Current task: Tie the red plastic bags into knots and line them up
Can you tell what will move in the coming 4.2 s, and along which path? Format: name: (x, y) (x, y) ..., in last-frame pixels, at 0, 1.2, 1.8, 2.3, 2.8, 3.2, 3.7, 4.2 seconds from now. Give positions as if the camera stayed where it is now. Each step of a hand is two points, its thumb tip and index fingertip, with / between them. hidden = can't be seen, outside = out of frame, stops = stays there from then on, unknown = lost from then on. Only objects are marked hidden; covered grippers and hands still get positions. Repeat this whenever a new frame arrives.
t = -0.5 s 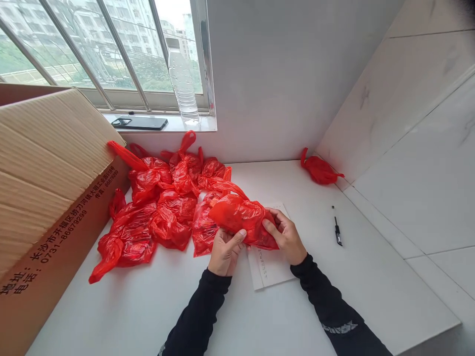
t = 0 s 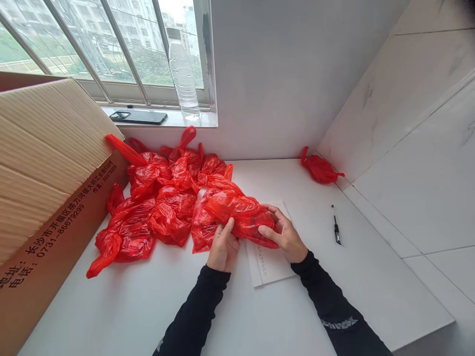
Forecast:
red plastic bag: (245, 218) (249, 236) (256, 241) (262, 234) (259, 243) (262, 251) (265, 247) (260, 256)
left hand: (233, 218)/(233, 208) (237, 229)/(236, 232) (248, 241)/(247, 237) (242, 226)/(235, 210) (221, 287)/(211, 286) (223, 293)/(220, 281) (233, 237)/(227, 238) (252, 263)/(245, 247)
right hand: (261, 227)/(260, 207) (270, 225)/(271, 226) (262, 242)/(261, 232) (283, 220)/(284, 209) (314, 230)/(316, 233) (329, 229)/(328, 235) outside/(415, 355) (276, 254)/(274, 258)

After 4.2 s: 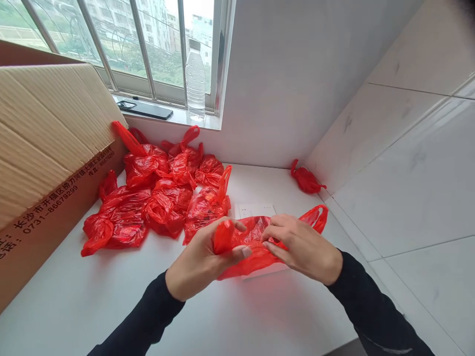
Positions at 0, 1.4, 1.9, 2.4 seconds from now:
red plastic bag: (255, 244) (251, 245) (245, 254) (257, 253)
left hand: (251, 245)/(243, 234) (234, 229)/(224, 247) (231, 233)/(223, 251) (238, 237)/(237, 241)
right hand: (268, 245)/(266, 249) (255, 246)/(248, 230) (257, 272)/(258, 267) (273, 248)/(267, 242)

